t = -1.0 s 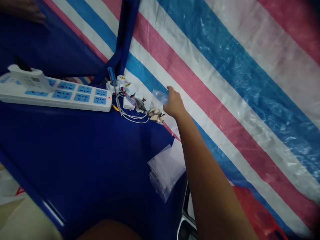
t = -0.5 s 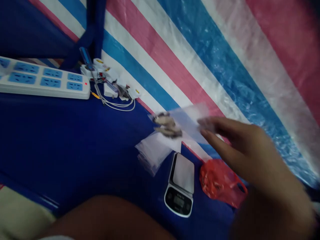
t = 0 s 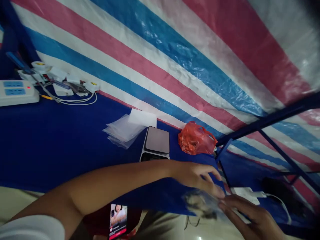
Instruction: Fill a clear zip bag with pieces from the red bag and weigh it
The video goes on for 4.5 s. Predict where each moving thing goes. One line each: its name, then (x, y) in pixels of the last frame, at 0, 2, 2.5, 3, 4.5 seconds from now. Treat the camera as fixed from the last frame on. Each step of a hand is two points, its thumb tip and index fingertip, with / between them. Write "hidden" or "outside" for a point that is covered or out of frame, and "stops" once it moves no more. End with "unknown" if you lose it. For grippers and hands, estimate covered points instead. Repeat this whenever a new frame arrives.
clear zip bag: (204, 203) (196, 183) (198, 182) (195, 161) (205, 146)
left hand: (218, 198)/(220, 187) (195, 178)/(196, 176) (198, 175)/(195, 175) (202, 155)/(196, 152) (191, 147)/(196, 137)

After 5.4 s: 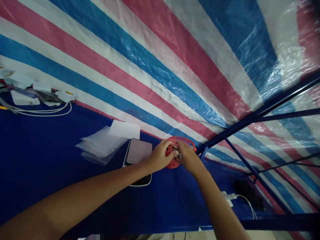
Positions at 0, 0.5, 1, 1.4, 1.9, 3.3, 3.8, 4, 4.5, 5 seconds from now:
clear zip bag: (176, 152) (174, 152) (174, 153) (174, 150) (174, 150) (200, 176) (182, 210) (187, 206) (176, 195) (172, 197)
left hand: (175, 152)/(175, 147) (171, 151)/(171, 146) (170, 149)/(171, 149) (170, 151)/(172, 148) (169, 146)/(170, 144) (196, 193)/(192, 146) (187, 206)/(182, 182) (188, 212)/(190, 194) (176, 210)/(176, 186) (175, 209)/(174, 184)
right hand: (178, 157)/(173, 145) (176, 156)/(171, 147) (175, 158)/(173, 146) (175, 155)/(173, 147) (177, 150)/(175, 146) (223, 178)/(221, 173) (194, 202)/(193, 204) (189, 200)/(187, 202) (179, 199)/(179, 186) (173, 197)/(175, 185)

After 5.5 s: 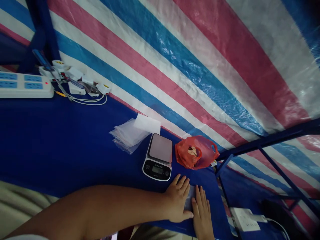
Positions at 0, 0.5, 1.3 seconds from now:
clear zip bag: (190, 199) (194, 202) (171, 181)
left hand: (196, 217)/(191, 186) (192, 205)/(193, 181) (169, 171)/(174, 161)
right hand: (194, 201)/(195, 188) (206, 200)/(204, 197) (209, 203)/(206, 200)

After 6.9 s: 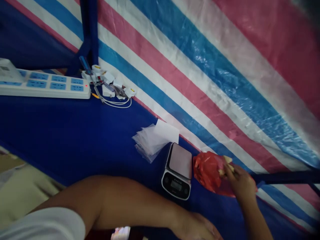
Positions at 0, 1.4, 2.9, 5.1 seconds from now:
clear zip bag: hidden outside outside (185, 167)
handful of pale dried pieces: (226, 166) (220, 200) (222, 218) (246, 185)
left hand: outside outside/(223, 232) outside/(223, 229) unknown
right hand: (225, 165)/(224, 167) (215, 203)/(215, 213) (227, 229)/outside (235, 190)/(234, 206)

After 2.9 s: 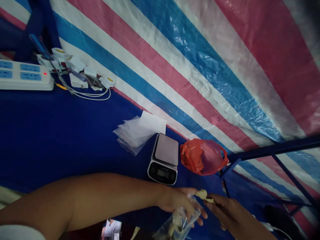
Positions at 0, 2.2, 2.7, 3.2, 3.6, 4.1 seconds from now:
clear zip bag: (179, 220) (171, 155) stops
handful of pale dried pieces: (203, 195) (224, 164) (215, 143) (215, 167) (189, 176) hidden
right hand: (206, 203)/(207, 214) (215, 170)/(215, 183) (213, 151)/(214, 152) (207, 175)/(205, 180) (191, 183)/(191, 191) (188, 173)/(189, 178)

